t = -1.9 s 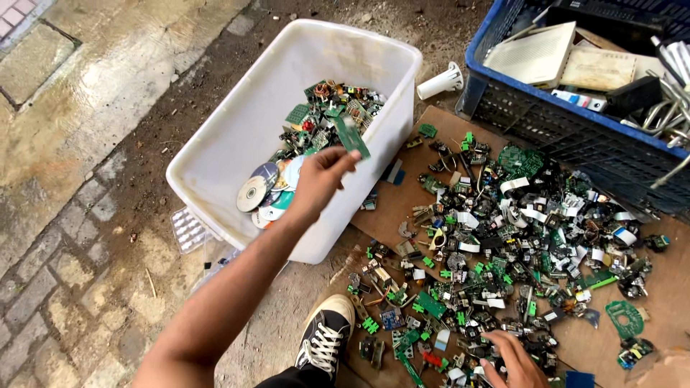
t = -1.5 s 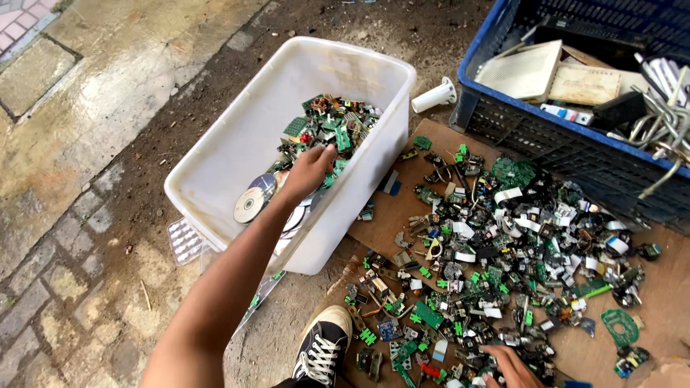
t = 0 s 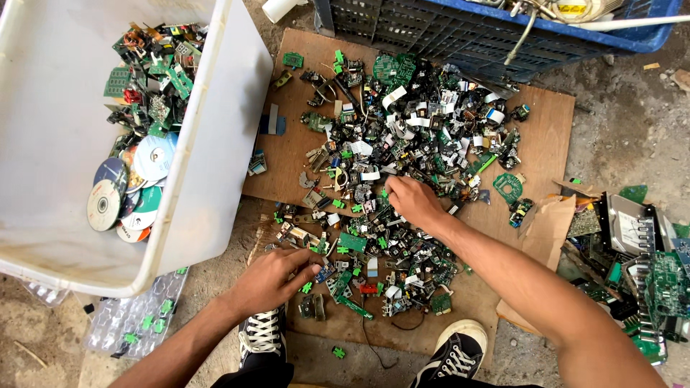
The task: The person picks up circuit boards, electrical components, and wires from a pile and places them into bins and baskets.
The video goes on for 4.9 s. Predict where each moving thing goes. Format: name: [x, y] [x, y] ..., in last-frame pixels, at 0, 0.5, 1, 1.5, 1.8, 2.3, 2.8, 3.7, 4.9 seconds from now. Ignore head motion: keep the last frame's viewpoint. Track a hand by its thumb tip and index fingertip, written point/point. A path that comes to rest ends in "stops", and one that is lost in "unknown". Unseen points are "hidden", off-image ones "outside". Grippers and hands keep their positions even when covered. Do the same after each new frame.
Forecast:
flat black electronic component: hidden hidden [369, 210] [362, 277] [270, 189] [137, 28] hidden hidden hidden
small square green circuit board: [440, 304] [440, 304] [440, 304] [440, 304] [440, 304] [440, 304] [440, 304] [439, 303] [241, 152]
left hand: [317, 268]/[320, 268] [317, 270]/[321, 268] [319, 272]/[317, 268] [350, 288]/[355, 265] [239, 192]/[267, 223] [76, 35]/[139, 61] [282, 234]/[290, 212] [320, 260]/[329, 241] [230, 168]/[239, 171]
right hand: [393, 193]/[388, 192] [388, 184]/[383, 168] [377, 220]/[376, 210] [385, 273]/[365, 263] [399, 267]/[384, 260] [404, 263]/[392, 261] [421, 271]/[416, 261] [436, 316]/[437, 294] [400, 269]/[374, 287]

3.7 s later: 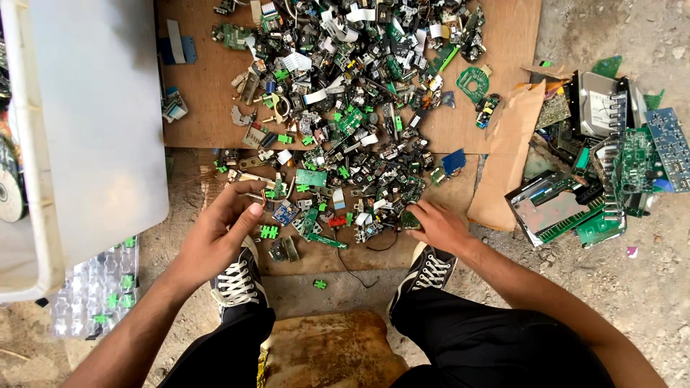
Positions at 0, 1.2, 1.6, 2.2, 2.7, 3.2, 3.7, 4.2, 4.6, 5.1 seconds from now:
small square green circuit board: [411, 219] [71, 86] outside hidden hidden hidden hidden hidden hidden hidden
narrow green circuit strip: hidden hidden hidden hidden hidden hidden hidden hidden [324, 184] [291, 210]
left hand: [260, 207]/[267, 182] [54, 114]/[83, 115] outside [184, 174]/[197, 165] [255, 210]/[262, 204] [259, 215]/[267, 203] [262, 217]/[270, 207] [267, 221]/[274, 211] [269, 214]/[273, 194] [278, 223]/[274, 240]
right hand: [408, 232]/[408, 210] [362, 195]/[340, 218] [373, 184]/[354, 201] [387, 192]/[380, 190] [378, 146]/[379, 126] [349, 155]/[342, 134] [347, 164]/[351, 148] [344, 162]/[340, 150] [324, 182]/[326, 191] [314, 206]/[300, 197]

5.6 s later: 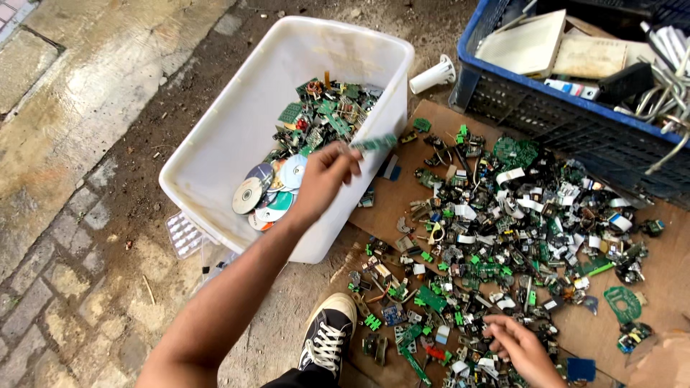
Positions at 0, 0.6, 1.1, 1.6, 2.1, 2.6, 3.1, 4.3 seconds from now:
small green board with a row of connectors: hidden hidden hidden [526, 380] [525, 348] [459, 367] [353, 151] hidden
left hand: [357, 153]/[360, 166] [381, 207]/[392, 194] [419, 298]/[428, 292] [426, 299]/[433, 298] [429, 311]/[436, 307] [449, 353]/[446, 361] [342, 155]/[342, 178] [418, 261]/[422, 253]
right hand: [497, 326]/[484, 323] [525, 340]/[524, 337] [529, 381]/[532, 356] outside/[530, 375] [513, 356]/[528, 332] outside/[460, 331] [520, 359]/[537, 347] [520, 343]/[524, 338]

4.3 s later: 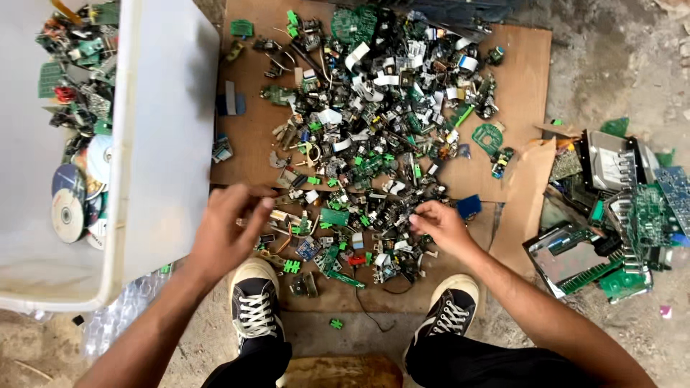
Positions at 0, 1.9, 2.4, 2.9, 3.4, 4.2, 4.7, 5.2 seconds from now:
small dark electronic part: hidden hidden [412, 279] [382, 270] [336, 265] hidden hidden hidden
left hand: [273, 206]/[275, 196] [96, 115]/[77, 92] [289, 224]/[293, 212] [359, 303]/[364, 255] [337, 275]/[319, 282] outside/[15, 39] [176, 158]/[165, 133] [296, 237]/[303, 221]

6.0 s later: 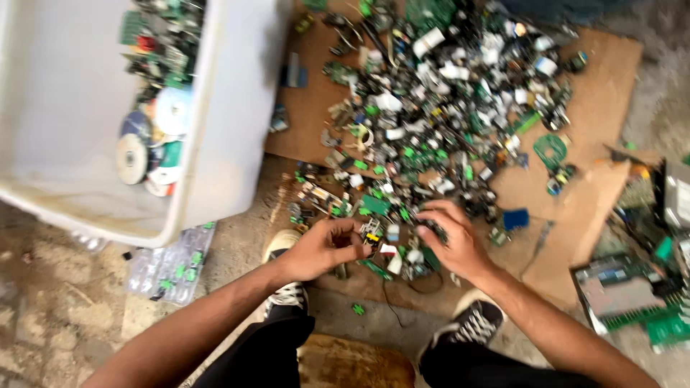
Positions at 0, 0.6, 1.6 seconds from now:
small metal and yellow component: [371, 232] outside hidden
left hand: [367, 251]/[363, 245] outside [393, 275]/[407, 238]
right hand: [420, 228]/[416, 216] [436, 225]/[438, 215] [417, 252]/[413, 244]

